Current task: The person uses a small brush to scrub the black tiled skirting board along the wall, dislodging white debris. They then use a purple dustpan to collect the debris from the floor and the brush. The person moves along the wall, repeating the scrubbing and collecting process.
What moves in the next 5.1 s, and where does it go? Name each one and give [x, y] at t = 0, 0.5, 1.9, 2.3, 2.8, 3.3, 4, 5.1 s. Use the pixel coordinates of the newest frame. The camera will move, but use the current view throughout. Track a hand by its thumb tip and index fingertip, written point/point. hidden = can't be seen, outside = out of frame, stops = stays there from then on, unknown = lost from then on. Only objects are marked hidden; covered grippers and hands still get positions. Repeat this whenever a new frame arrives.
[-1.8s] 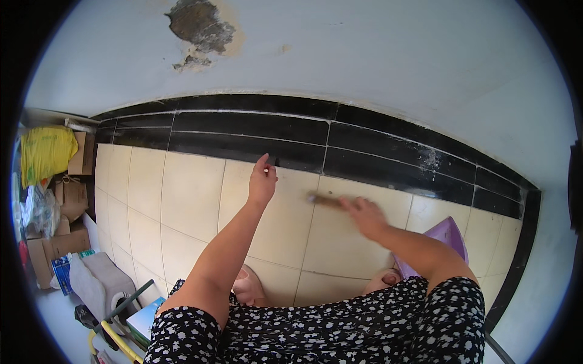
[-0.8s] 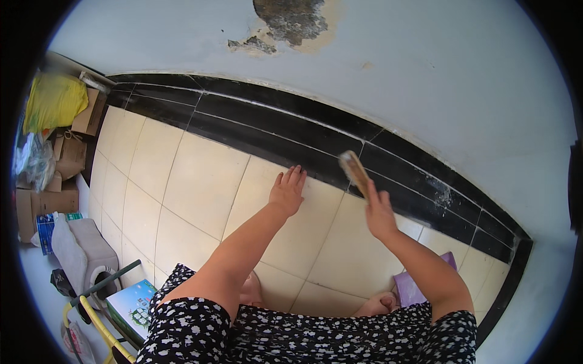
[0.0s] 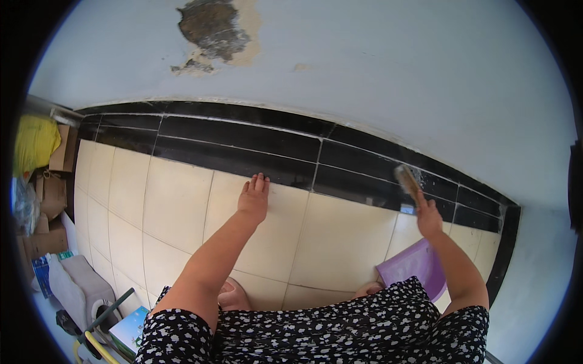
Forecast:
small wooden scrub brush: [411, 186] [422, 201] [396, 190] [418, 192] [415, 182] [364, 180] [387, 196] [331, 167]
left hand: [261, 198]/[265, 178] [259, 204]/[260, 176] [256, 206]/[257, 176] [257, 205]/[259, 175] [257, 206]/[259, 176] [260, 206]/[261, 177] [252, 181]/[257, 153] [235, 189]/[234, 167]
right hand: [419, 211]/[420, 189] [424, 226]/[429, 207] [402, 217]/[407, 199] [415, 218]/[425, 201] [423, 204]/[424, 187] [380, 205]/[380, 185] [392, 226]/[397, 204] [331, 198]/[339, 179]

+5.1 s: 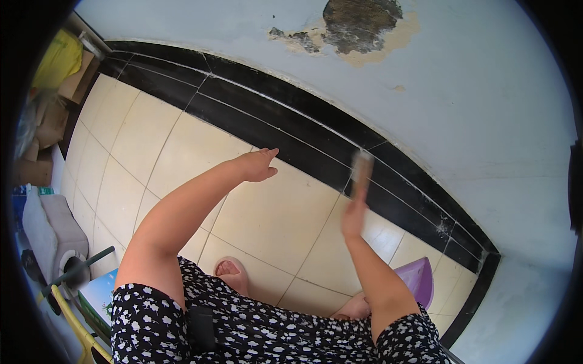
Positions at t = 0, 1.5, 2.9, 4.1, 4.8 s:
small wooden scrub brush: [362, 177] [385, 189] [229, 115] [290, 143] [357, 181]
left hand: [274, 170]/[276, 149] [295, 190]/[297, 172] [229, 146]/[222, 123] [286, 179]/[286, 151] [337, 213]/[341, 184]
right hand: [354, 205]/[367, 190] [376, 216]/[391, 201] [354, 212]/[373, 188] [347, 209]/[366, 186] [348, 184]/[343, 184]

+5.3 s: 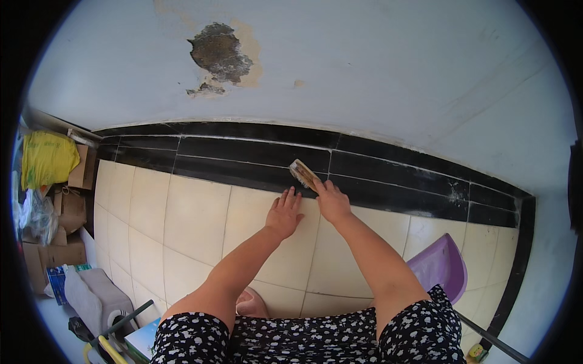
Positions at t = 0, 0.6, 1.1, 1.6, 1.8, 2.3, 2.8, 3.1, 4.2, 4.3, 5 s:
small wooden scrub brush: [306, 176] [379, 189] [440, 196] [454, 199] [398, 206] [409, 210] [426, 216] [450, 210] [374, 216] [373, 211] [396, 319]
left hand: [302, 215]/[297, 194] [324, 212]/[323, 189] [322, 217]/[320, 193] [316, 218]/[318, 192] unknown
right hand: [321, 198]/[320, 178] [393, 214]/[389, 194] [437, 217]/[441, 199] [448, 218]/[452, 202] [415, 227]/[412, 211] [426, 232]/[422, 218] [442, 237]/[437, 221] [453, 231]/[455, 215] [375, 242]/[383, 219] [369, 239]/[377, 216] [388, 354]/[401, 315]

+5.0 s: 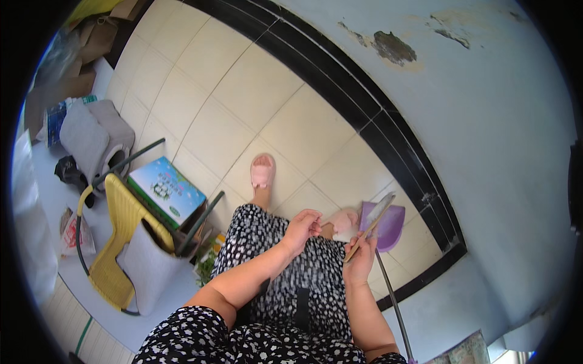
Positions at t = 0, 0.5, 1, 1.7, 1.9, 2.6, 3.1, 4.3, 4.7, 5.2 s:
small wooden scrub brush: [373, 223] [413, 282] [388, 314] [376, 325] [372, 317] [409, 292] [426, 256] [440, 258] [440, 251] [449, 250]
purple long-handled dustpan: [383, 226] [383, 226] [383, 226] [383, 226] [383, 226] [383, 215] [372, 158] [305, 138] [299, 148] [305, 146]
left hand: [318, 215]/[322, 217] [345, 284]/[351, 284] [336, 313]/[340, 313] [387, 363]/[396, 357] [403, 357]/[415, 353] [412, 343]/[417, 339] [403, 309]/[408, 308] [266, 277]/[274, 272] [274, 268]/[273, 273] [285, 261]/[282, 267]
right hand: [363, 237]/[373, 224] [402, 296]/[412, 277] [378, 325]/[391, 308] [371, 338]/[373, 324] [369, 331]/[370, 318] [404, 301]/[410, 288] [420, 267]/[424, 252] [431, 260]/[436, 258] [431, 256]/[437, 253] [442, 249]/[448, 248]

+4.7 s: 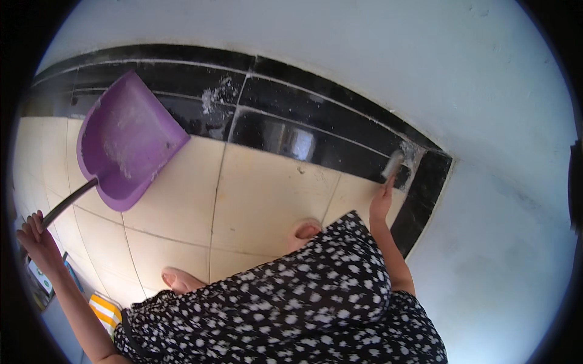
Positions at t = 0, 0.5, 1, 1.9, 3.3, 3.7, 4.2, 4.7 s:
small wooden scrub brush: [393, 170] [411, 162] [408, 190] [417, 173] [389, 155] [393, 167] [434, 151] [394, 128]
left hand: [26, 224]/[35, 239] [25, 210]/[34, 227] unknown
right hand: [382, 186]/[391, 176] [397, 167]/[407, 162] [396, 196]/[406, 190] [418, 182]/[419, 174] [383, 174]/[396, 159] [387, 181]/[393, 174] [426, 155]/[435, 151] [377, 146]/[396, 134]

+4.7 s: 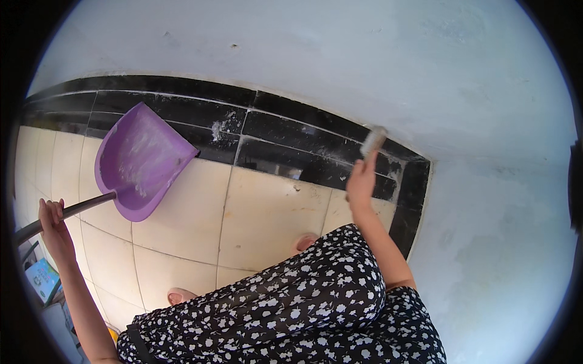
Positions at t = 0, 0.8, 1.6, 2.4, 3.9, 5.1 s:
small wooden scrub brush: [373, 146] [354, 180] [354, 166] [389, 176] [334, 166] [395, 173]
purple long-handled dustpan: [143, 161] [199, 194] [233, 207] [228, 208] [195, 195] [183, 192]
left hand: [43, 202]/[51, 220] [87, 216]/[95, 234] [159, 234]/[150, 227] [201, 186]/[203, 160] [145, 211]/[146, 204] [139, 208]/[135, 212]
right hand: [359, 162]/[375, 150] [345, 200]/[358, 184] [349, 186]/[363, 170] [376, 189]/[391, 179] [326, 185]/[339, 169] [387, 178]/[399, 172]

